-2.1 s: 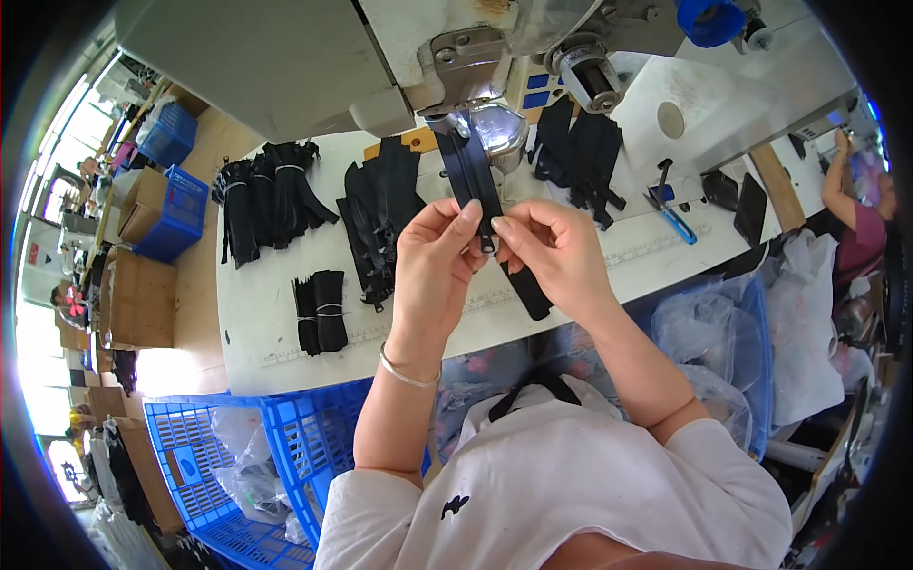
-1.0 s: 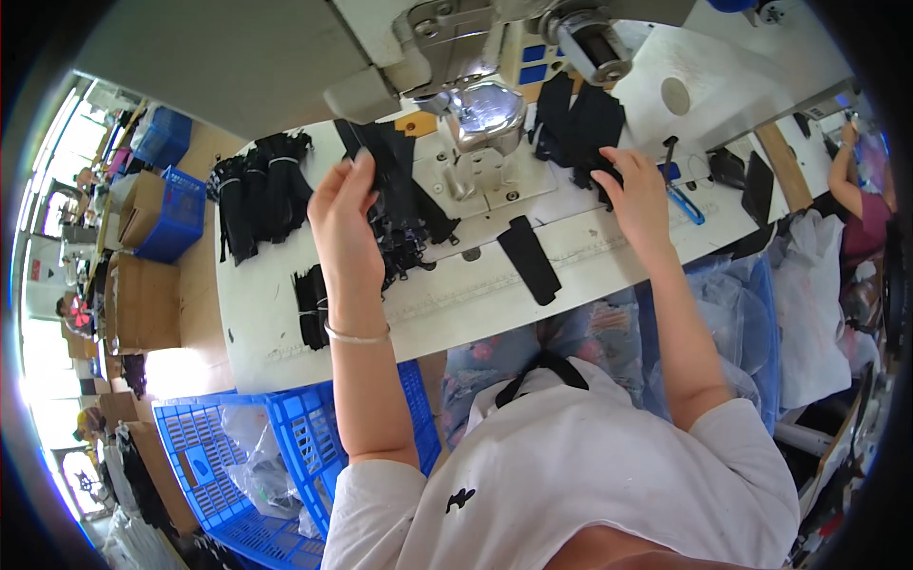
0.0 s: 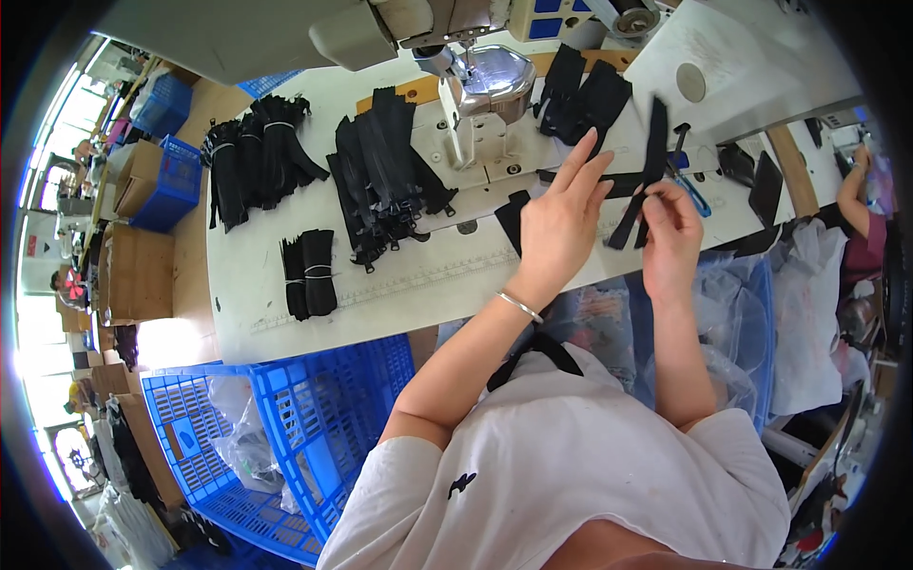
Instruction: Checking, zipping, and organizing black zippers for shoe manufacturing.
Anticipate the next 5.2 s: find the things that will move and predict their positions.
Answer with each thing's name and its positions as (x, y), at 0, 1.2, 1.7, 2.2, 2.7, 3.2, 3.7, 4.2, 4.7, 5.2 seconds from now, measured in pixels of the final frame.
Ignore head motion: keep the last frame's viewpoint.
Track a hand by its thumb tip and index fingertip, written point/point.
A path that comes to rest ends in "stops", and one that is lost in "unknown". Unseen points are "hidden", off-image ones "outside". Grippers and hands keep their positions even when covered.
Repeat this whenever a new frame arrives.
black zipper: (652, 168) (545, 253) (469, 223) (458, 207) (448, 173) (464, 149) (464, 144) (468, 134) (461, 97) (437, 75)
black fabric strip: (511, 221) (454, 232) (468, 248) hidden hidden hidden hidden hidden hidden hidden
left hand: (606, 186)/(601, 162) (467, 245)/(472, 245) (470, 254)/(487, 256) (492, 244)/(498, 255) (463, 191)/(471, 208) (459, 128)/(461, 154) (456, 105)/(454, 133) (467, 170)/(479, 172) (442, 98)/(443, 104) (425, 85)/(430, 79)
right hand: (649, 199)/(651, 187) (579, 286)/(574, 277) (507, 268)/(510, 269) (511, 262)/(512, 273) (509, 254)/(514, 271) (502, 217)/(503, 232) (496, 189)/(493, 203) (503, 183)/(505, 201) (480, 112)/(486, 137) (588, 207)/(581, 222)

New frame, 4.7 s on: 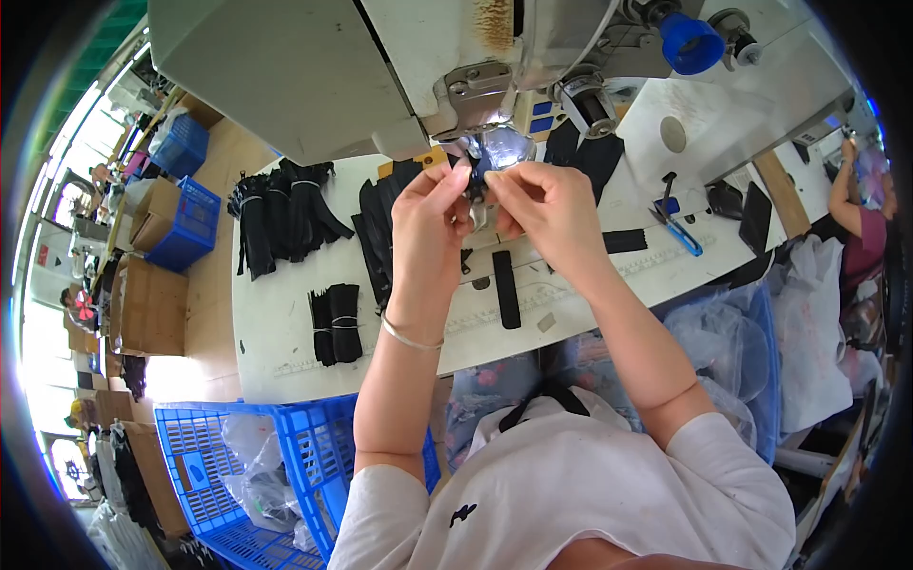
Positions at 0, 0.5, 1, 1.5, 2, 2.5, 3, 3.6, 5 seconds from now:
black zipper: (474, 168) (452, 147) (404, 203) (419, 216) (419, 216) (419, 216) (419, 216) (419, 216) hidden
black zipper: (613, 242) (613, 242) (587, 251) (549, 278) (571, 280) (562, 276) (539, 275) (478, 274) (477, 218)
black fabric strip: (506, 289) (506, 289) (506, 289) (506, 289) (506, 289) (506, 289) (479, 293) (484, 300) hidden
left hand: (458, 169)/(459, 176) (442, 156)/(447, 151) (389, 219)/(382, 215) (538, 291)/(548, 298) (572, 303)/(566, 298) (516, 296)/(495, 290) (492, 302)/(494, 303) (494, 302)/(501, 318) (479, 227)/(485, 255)
right hand: (491, 183)/(496, 204) (587, 259)/(581, 273) (573, 257)/(574, 246) (566, 325)/(566, 314) (578, 329)/(587, 315) (588, 340)/(580, 329) (574, 325)/(573, 323) (518, 323)/(521, 320) (520, 294)/(522, 297)

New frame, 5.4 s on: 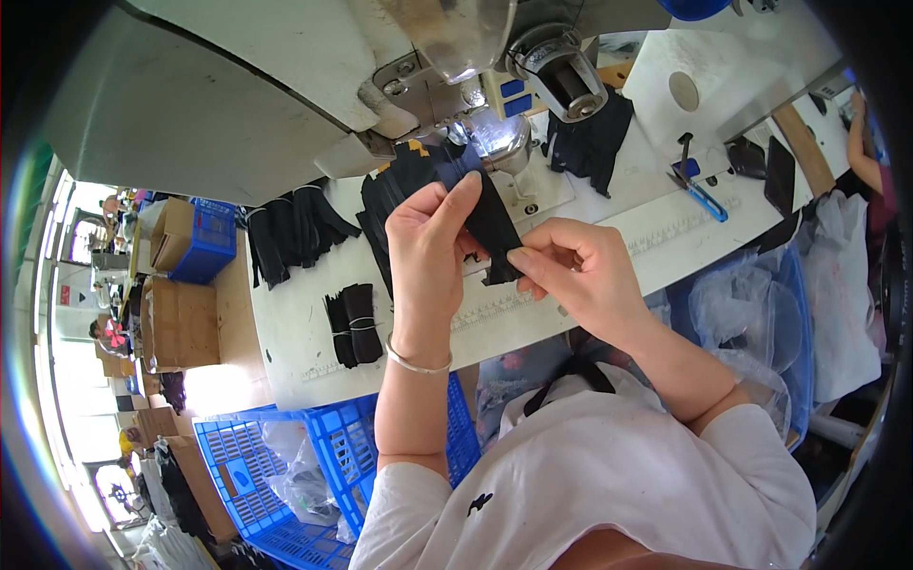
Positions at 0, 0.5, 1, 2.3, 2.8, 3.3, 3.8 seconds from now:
black zipper: (474, 202) (483, 197) (475, 184) (390, 190) hidden hidden hidden
bunch of black zippers with metal pulls: (388, 214) (388, 214) (388, 214) (388, 214) (417, 240) (438, 267) (538, 283)
left hand: (469, 177)/(473, 207) (475, 182)/(473, 212) (481, 208)/(483, 212) (390, 191)/(395, 197) (375, 224)/(419, 194) (420, 285)/(465, 244) (560, 322)/(527, 241)
right hand: (516, 260)/(520, 266) (509, 240)/(513, 248) (506, 222)/(515, 235) (514, 272)/(508, 275) (468, 267)/(457, 222) (531, 311)/(527, 265) (588, 297)/(590, 250)

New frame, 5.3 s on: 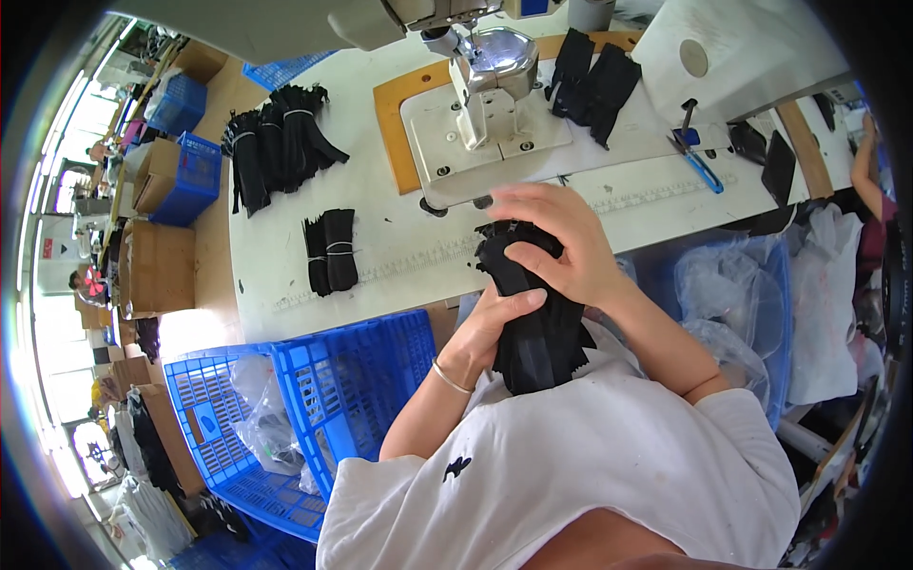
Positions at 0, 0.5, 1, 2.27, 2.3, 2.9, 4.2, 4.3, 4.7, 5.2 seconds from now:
bunch of black zippers with metal pulls: (535, 306) (540, 309) (540, 305) (571, 311) (574, 312) (576, 278) (565, 297) (552, 285) (503, 254) (470, 233)
left hand: (538, 292)/(538, 261) (556, 300)/(567, 265) (555, 306)/(565, 268) (589, 329)/(607, 297) (587, 329)/(605, 297) (596, 314)/(610, 295) (578, 328)/(597, 298) (579, 316)/(590, 295) (519, 288)/(526, 269) (493, 218)/(491, 189)
right hand: (508, 242)/(509, 226) (519, 235)/(510, 232) (503, 247)/(500, 241) (573, 273)/(548, 233) (567, 274)/(545, 241) (726, 163)/(734, 158) (612, 215)/(584, 198) (627, 202)/(593, 182) (620, 203)/(601, 195) (570, 297)/(537, 264)

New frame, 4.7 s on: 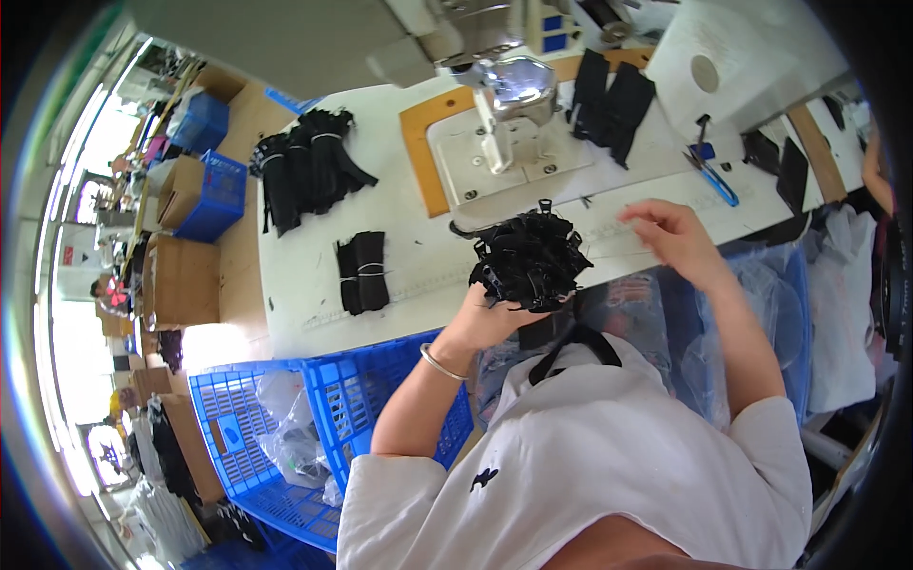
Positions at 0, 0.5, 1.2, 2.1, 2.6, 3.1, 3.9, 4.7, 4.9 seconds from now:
bunch of black zippers with metal pulls: (531, 274) (500, 254) (509, 252) (287, 157) (297, 162) stops
bundle of black fabric strips: (371, 269) (371, 269) (371, 269) (371, 269) (388, 251) (530, 260) (496, 242) (506, 245) (506, 245)
white rubber band: hidden (500, 272) (473, 241) (284, 136) (293, 134) (293, 134) (293, 134) hidden hidden
white rubber band: (371, 269) (371, 269) (371, 269) (371, 269) (391, 261) (523, 275) hidden hidden hidden
clear plastic bag: (735, 368) (735, 368) (735, 368) (735, 368) (735, 368) (735, 368) (735, 368) (735, 368) (767, 395)
left hand: (545, 306)/(552, 288) (520, 240)/(518, 212) (511, 273)/(509, 226) (315, 147)/(272, 147) (394, 271)/(377, 259) (533, 290)/(522, 244) (509, 262)/(472, 240) (561, 277)/(536, 228) (649, 345)/(665, 298)
right hand: (640, 221)/(622, 214) (594, 314)/(563, 283) (642, 194)/(591, 166) (553, 333)/(540, 321) (523, 318)/(510, 309) (552, 281)/(556, 273) (697, 206)/(709, 176) (711, 385)/(722, 364) (689, 408)/(701, 385)

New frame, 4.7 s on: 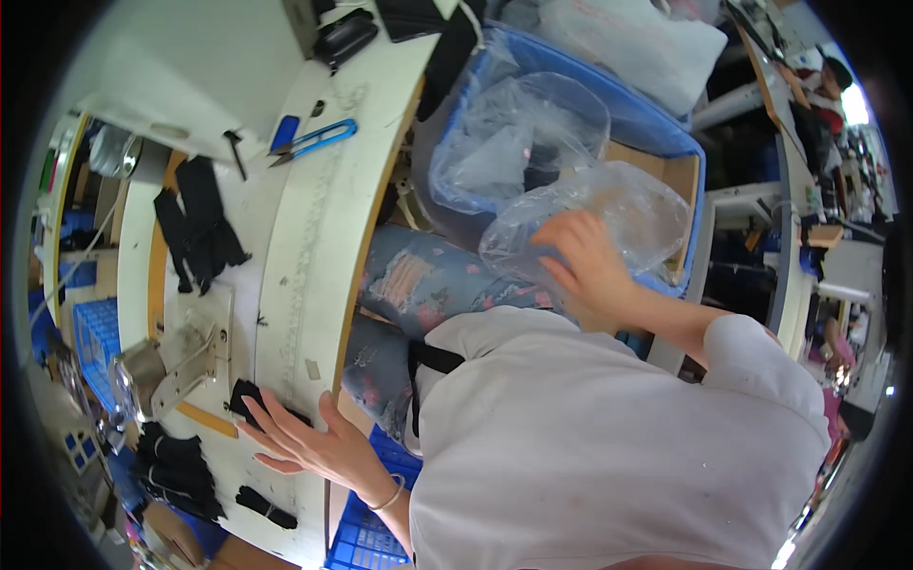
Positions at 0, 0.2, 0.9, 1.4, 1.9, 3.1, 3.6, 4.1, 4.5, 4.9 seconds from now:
clear plastic bag: (592, 225) (599, 229) (586, 255) (582, 239) (541, 226) (639, 185) (525, 191) (439, 284) (358, 422) (437, 502)
loose bunch of black zippers: hidden hidden hidden hidden hidden (602, 152) (501, 189) (551, 214) (435, 196) (194, 224)
left hand: (318, 390)/(262, 393) (441, 333)/(398, 292) (539, 220)/(511, 203) (529, 176)/(524, 180) (524, 221)/(526, 218) (572, 154)/(561, 142) (409, 194)/(413, 194) (274, 357)/(271, 358) (358, 546)/(333, 516) (482, 525)/(440, 497)
right hand: (550, 261)/(532, 242) (564, 284)/(548, 258) (545, 199)/(537, 193) (520, 185)/(520, 178) (489, 184)/(489, 173) (618, 143)/(593, 140) (508, 177)/(472, 184) (575, 194)/(531, 210) (441, 166)/(410, 207) (155, 232)/(171, 218)

